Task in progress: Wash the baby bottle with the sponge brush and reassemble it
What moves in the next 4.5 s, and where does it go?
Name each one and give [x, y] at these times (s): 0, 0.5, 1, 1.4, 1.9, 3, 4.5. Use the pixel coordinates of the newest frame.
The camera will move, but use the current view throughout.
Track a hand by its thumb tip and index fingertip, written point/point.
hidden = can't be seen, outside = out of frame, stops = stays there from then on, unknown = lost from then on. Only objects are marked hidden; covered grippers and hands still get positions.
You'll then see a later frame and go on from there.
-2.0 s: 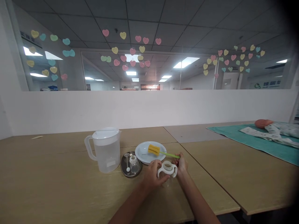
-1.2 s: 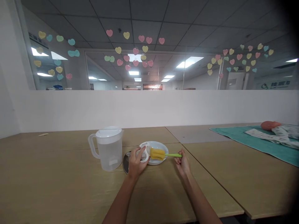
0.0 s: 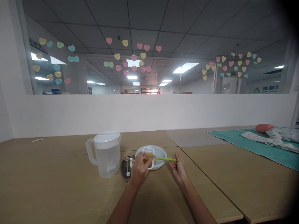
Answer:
clear baby bottle with white handles: [145, 159] [139, 157] [163, 174] [160, 175] [158, 174] stops
yellow sponge brush with green handle: [159, 158] [175, 151] [169, 162] [168, 164] [166, 164] [166, 158] [166, 158]
thin wire straw brush: hidden hidden [154, 158] [154, 158] [154, 158] [154, 157] [160, 157]
clear nipple with weighted straw: [127, 161] [127, 161] [127, 161] [127, 161] [127, 161] [128, 162] [144, 161]
left hand: [148, 163]/[154, 156] [142, 157]/[140, 148] [165, 180]/[163, 164] [162, 177]/[160, 166] [159, 176]/[157, 162] [133, 158]/[132, 166] [146, 160]/[146, 156]
right hand: [175, 152]/[174, 159] [186, 157]/[186, 162] [170, 160]/[169, 161] [168, 163]/[167, 162] [166, 166]/[167, 167] [167, 168]/[164, 154] [168, 156]/[169, 155]

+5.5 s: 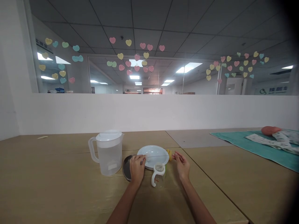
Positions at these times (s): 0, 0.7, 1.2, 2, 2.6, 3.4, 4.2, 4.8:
thin wire straw brush: [161, 156] [160, 156] [160, 156] [160, 159] [158, 160] [158, 159] [161, 159] [163, 159]
clear nipple with weighted straw: [146, 156] [146, 157] [147, 158] [151, 161] [152, 161] [149, 158] [147, 159] [149, 160]
left hand: [145, 158]/[147, 157] [145, 159]/[147, 157] [146, 158]/[148, 157] [153, 160]/[155, 158] [153, 160]/[156, 159] [151, 158]/[154, 156] [144, 159]/[147, 156] [144, 159]/[148, 160]
right hand: [176, 153]/[175, 152] [176, 154]/[175, 153] [177, 155]/[176, 153] [172, 161]/[171, 157] [167, 163]/[164, 159] [165, 163]/[162, 163] [191, 157]/[185, 159] [173, 157]/[171, 158]

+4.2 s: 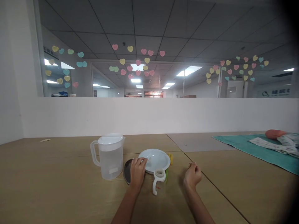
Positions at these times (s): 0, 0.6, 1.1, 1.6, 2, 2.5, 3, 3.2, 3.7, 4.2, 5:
thin wire straw brush: [162, 163] [164, 163] [165, 162] [164, 162] [164, 162] [164, 164] [164, 164] [164, 164] [158, 162] [155, 160] [155, 160]
clear nipple with weighted straw: [148, 162] [150, 164] [155, 151] [150, 148] [151, 153] [161, 170] stops
white screw collar ring: [136, 166] [136, 166] [136, 166] [136, 166] [136, 166] [136, 166] [136, 166] [136, 166] [137, 165] [144, 166] [160, 169]
left hand: [146, 162]/[149, 160] [146, 162]/[150, 163] [155, 152]/[157, 152] [153, 150]/[153, 148] [153, 155]/[154, 153] [160, 167]/[162, 171] [164, 178]/[165, 167] [161, 175]/[165, 166] [134, 161]/[137, 155] unknown
right hand: [193, 161]/[187, 163] [175, 161]/[172, 162] [175, 160]/[172, 162] [173, 161]/[170, 162] [172, 161]/[170, 163] [172, 162]/[170, 165] [170, 162]/[168, 165] [170, 162]/[168, 164] [171, 164]/[167, 163] [164, 173]/[161, 164] [158, 180]/[161, 164]

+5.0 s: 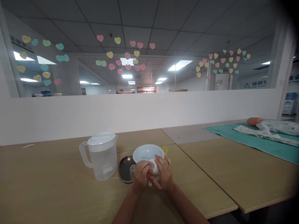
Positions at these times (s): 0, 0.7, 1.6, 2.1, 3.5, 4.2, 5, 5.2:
clear nipple with weighted straw: [155, 167] [155, 168] [157, 166] [157, 164] [158, 161] stops
left hand: [150, 170]/[152, 167] [152, 174]/[153, 172] [152, 172]/[155, 172] [153, 169]/[154, 168] [159, 171]/[156, 158] [159, 171]/[155, 159] [157, 170]/[156, 159] [159, 171]/[155, 159]
right hand: [153, 176]/[155, 161] [156, 175]/[155, 167] [160, 170]/[157, 164] [160, 168]/[161, 161] [161, 166]/[158, 161] [162, 168]/[159, 167] [157, 176]/[152, 171] [162, 169]/[159, 166]

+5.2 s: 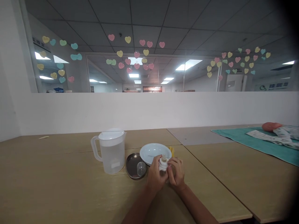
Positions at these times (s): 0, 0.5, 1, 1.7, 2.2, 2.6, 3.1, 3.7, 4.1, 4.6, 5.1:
clear dome bottle cap: [141, 169] [141, 169] [141, 169] [141, 169] [141, 169] [140, 166] [139, 163] [137, 160] [154, 160] [163, 159] [162, 161]
left hand: [167, 169]/[163, 157] [167, 169]/[161, 154] [166, 170]/[160, 153] [165, 171]/[160, 154] [166, 171]/[164, 158] [150, 160]/[150, 154] [140, 160]/[140, 157] [139, 158]/[137, 154] [156, 161]/[154, 159] [160, 165]/[162, 157] [160, 164]/[162, 155]
right hand: [170, 167]/[167, 163] [169, 168]/[167, 163] [165, 164]/[164, 155] [162, 162]/[165, 160] [165, 162]/[162, 159] [164, 164]/[161, 159] [162, 165]/[161, 159] [162, 164]/[161, 159] [161, 165]/[160, 158] [162, 166]/[162, 155] [163, 166]/[165, 153]

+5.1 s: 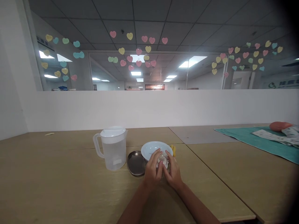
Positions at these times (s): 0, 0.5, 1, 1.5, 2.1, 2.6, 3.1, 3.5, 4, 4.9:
clear dome bottle cap: [163, 159] [162, 159] [162, 160] [161, 159] [162, 158] [163, 158] [164, 159] [166, 160] [177, 161] hidden
left hand: [160, 163]/[162, 153] [160, 161]/[162, 154] [160, 162]/[162, 154] [160, 163]/[163, 155] [160, 164]/[161, 153] [163, 171]/[159, 151] [166, 170]/[161, 153] [166, 171]/[162, 154] [166, 170]/[163, 155] [165, 168]/[160, 155]
right hand: [163, 164]/[166, 151] [163, 164]/[166, 152] [163, 165]/[166, 152] [162, 165]/[166, 152] [164, 165]/[167, 152] [163, 164]/[163, 154] [166, 160]/[163, 155] [166, 165]/[166, 154] [171, 163]/[180, 154] [169, 157]/[166, 154]

